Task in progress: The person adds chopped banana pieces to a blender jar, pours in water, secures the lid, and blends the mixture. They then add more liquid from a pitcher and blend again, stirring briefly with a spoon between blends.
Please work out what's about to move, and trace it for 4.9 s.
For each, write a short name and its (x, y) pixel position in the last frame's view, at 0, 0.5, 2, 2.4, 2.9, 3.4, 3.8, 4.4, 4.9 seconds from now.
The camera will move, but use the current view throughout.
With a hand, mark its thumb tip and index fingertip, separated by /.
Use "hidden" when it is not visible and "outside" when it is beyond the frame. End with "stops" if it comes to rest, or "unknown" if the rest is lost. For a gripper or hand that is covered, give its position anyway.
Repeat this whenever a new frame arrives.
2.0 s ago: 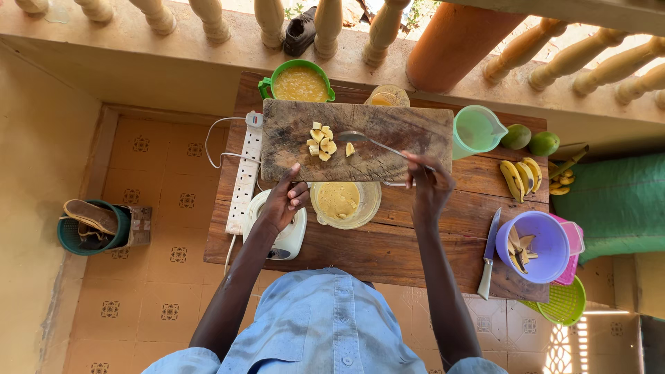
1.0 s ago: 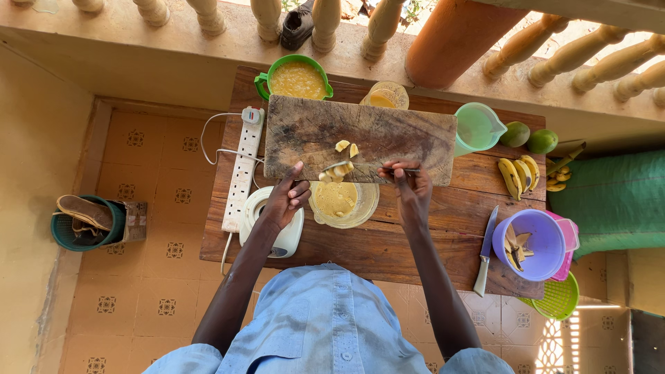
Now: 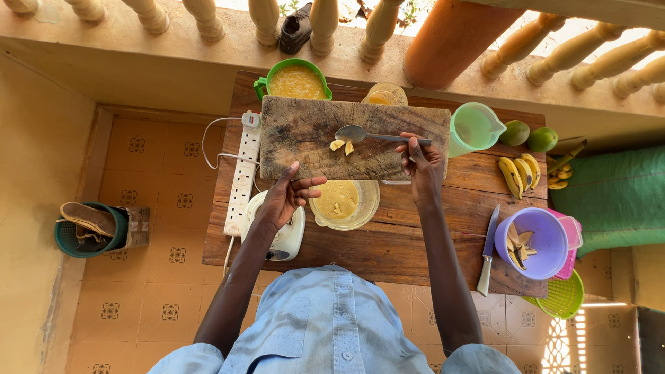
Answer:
wooden cutting board: (355, 140) (353, 137) (450, 179) (451, 216) (424, 219) (408, 229) (406, 235) (407, 238) (409, 241)
metal spoon: (380, 137) (378, 164) (495, 203) (489, 221) (449, 221) (437, 227) (438, 238) (421, 232) (420, 237)
chopped banana pieces: (342, 145) (328, 166) hidden hidden hidden hidden hidden hidden hidden
left hand: (291, 167)/(307, 171) (289, 165)/(305, 167) (393, 215)/(402, 208) (428, 259)/(433, 276) (401, 258)/(403, 264) (380, 260)/(379, 266) (372, 259)/(375, 266) (372, 252)/(380, 268) (369, 258)/(369, 270)
right hand: (413, 141)/(405, 138) (415, 158)/(406, 157) (540, 226)/(530, 217) (534, 236)/(523, 229) (487, 226)/(477, 223) (473, 229)/(455, 227) (475, 239)/(460, 238) (452, 227)/(445, 229) (451, 238)/(455, 237)

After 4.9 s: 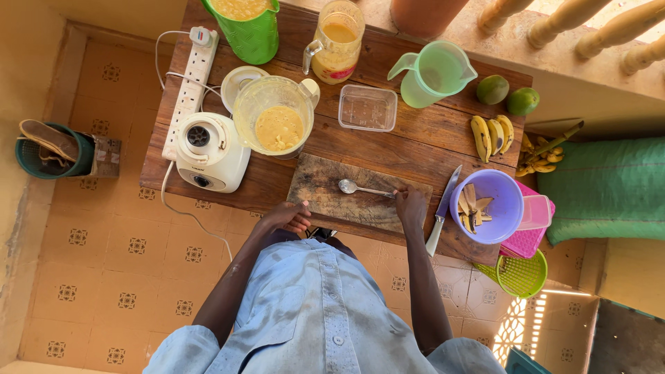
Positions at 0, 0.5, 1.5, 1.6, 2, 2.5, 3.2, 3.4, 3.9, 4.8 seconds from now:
wooden cutting board: (359, 194) (349, 203) stops
metal spoon: (368, 190) (354, 197) stops
clear blender jar: (274, 116) (274, 116) (219, 99) (195, 96) (134, 105) (134, 119) (131, 121) (115, 112) (107, 118) (121, 115)
left hand: (305, 201)/(308, 216) (231, 166)/(235, 162) (220, 157)/(158, 78) (198, 156)/(130, 75) (148, 162)/(71, 91) (154, 175)/(72, 109) (126, 173)/(85, 114) (97, 153)/(82, 125) (108, 151)/(111, 120) (167, 197)/(155, 174)
right hand: (395, 191)/(401, 191) (356, 148)/(352, 142) (261, 73)/(273, 69) (240, 69)/(252, 65) (193, 64)/(198, 56) (188, 87)/(198, 80) (207, 115)/(209, 111) (182, 159)/(185, 143) (168, 181)/(170, 173) (191, 160)/(205, 130)

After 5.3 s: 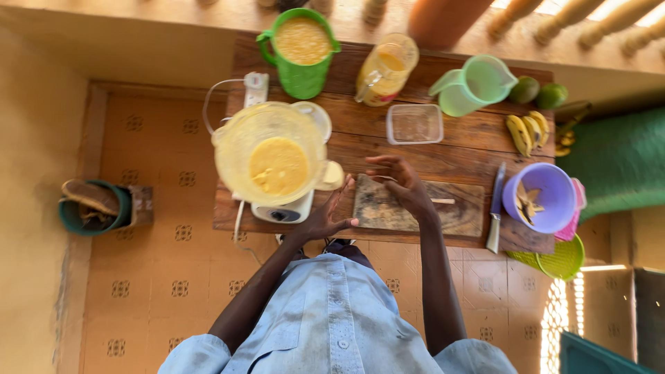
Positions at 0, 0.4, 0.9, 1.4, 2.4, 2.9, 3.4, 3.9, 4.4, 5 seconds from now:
translucent light green pitcher: (476, 85) (476, 85) (476, 85) (476, 85) (476, 85) (477, 92) (484, 91) (518, 70) (425, 29) (171, 109)
left hand: (357, 224)/(346, 177) (358, 193)/(378, 160) (358, 197)/(374, 167) (358, 208)/(363, 184) (448, 98)/(445, 68) (450, 93)/(447, 88) (455, 92)/(454, 88) (474, 72)/(469, 59) (351, 40)/(326, 10) (80, 111)/(58, 105)
right hand: (384, 184)/(380, 162) (454, 213)/(458, 195) (451, 172)/(457, 153) (452, 137)/(468, 127) (497, 100)/(510, 78) (487, 112)/(502, 81) (493, 113)/(511, 82) (543, 108)/(565, 54) (463, 105)/outside (196, 191)/(219, 58)

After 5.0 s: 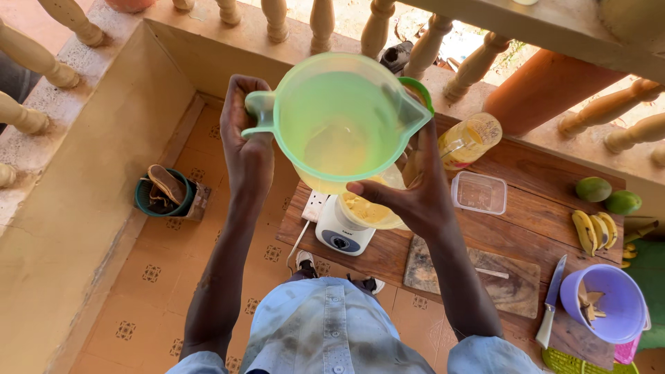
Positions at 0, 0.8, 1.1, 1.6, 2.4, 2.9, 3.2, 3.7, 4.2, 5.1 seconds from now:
translucent light green pitcher: (339, 123) (285, 146) (299, 149) (299, 145) (302, 147) (297, 150) (298, 147) (296, 143) (302, 132) (311, 118)
left hand: (274, 109)/(266, 101) (234, 134)/(223, 131) (251, 138)/(241, 132) (245, 140)/(239, 125) (243, 140)/(242, 120) (241, 141)/(240, 121) (238, 142)/(241, 118) (234, 136)/(238, 113) (243, 123)/(246, 101) (257, 96)/(248, 78)
right hand: (350, 190)/(398, 94) (398, 210)/(427, 163) (390, 218)/(403, 187) stops

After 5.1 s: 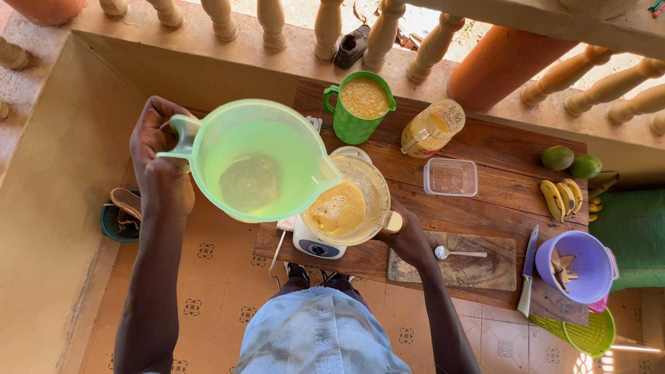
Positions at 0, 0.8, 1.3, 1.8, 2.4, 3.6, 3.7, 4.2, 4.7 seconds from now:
translucent light green pitcher: (257, 162) (444, 149) (602, 205) (517, 207) (499, 208) (492, 213) stops
white round blender lid: (350, 155) (350, 155) (350, 155) (350, 155) (350, 155) (356, 164) (355, 164) (431, 160) (394, 166)
left hand: (196, 140)/(183, 123) (370, 124)/(362, 102) (518, 184)/(508, 173) (486, 206)/(481, 191) (459, 213)/(462, 201) (383, 251)/(386, 242) (381, 256)/(384, 247) (345, 307)/(350, 295) (359, 217)/(364, 136)
right hand: (364, 230)/(371, 197) (394, 239)/(412, 186) (522, 246)/(518, 228) (505, 234)/(517, 215) (503, 232)/(508, 215) (371, 173)/(371, 178) (372, 172)/(372, 175) (450, 189)/(451, 187) (412, 219)/(422, 217)

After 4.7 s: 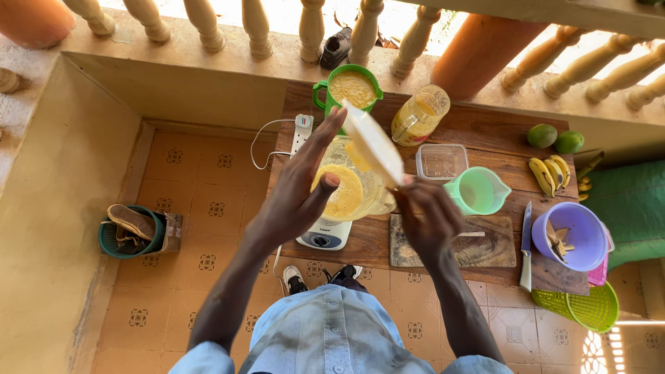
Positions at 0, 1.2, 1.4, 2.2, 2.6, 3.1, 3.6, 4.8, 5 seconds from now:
white round blender lid: (372, 143) (340, 174) (340, 174) (335, 178) (337, 174) stops
left hand: (338, 176)/(339, 111) (317, 194)/(301, 160) (317, 195)/(301, 160) (290, 191)/(283, 175) (301, 216)/(298, 214) (325, 238)/(292, 183) (341, 222)/(325, 178) (340, 218)/(325, 179) (341, 216)/(320, 181)
right hand: (393, 192)/(403, 189) (359, 219)/(349, 214) (352, 204)/(344, 192) (342, 213)/(312, 170) (331, 209)/(314, 166) (422, 183)/(406, 161) (326, 236)/(331, 206) (317, 230)/(324, 209) (318, 229)/(328, 202)

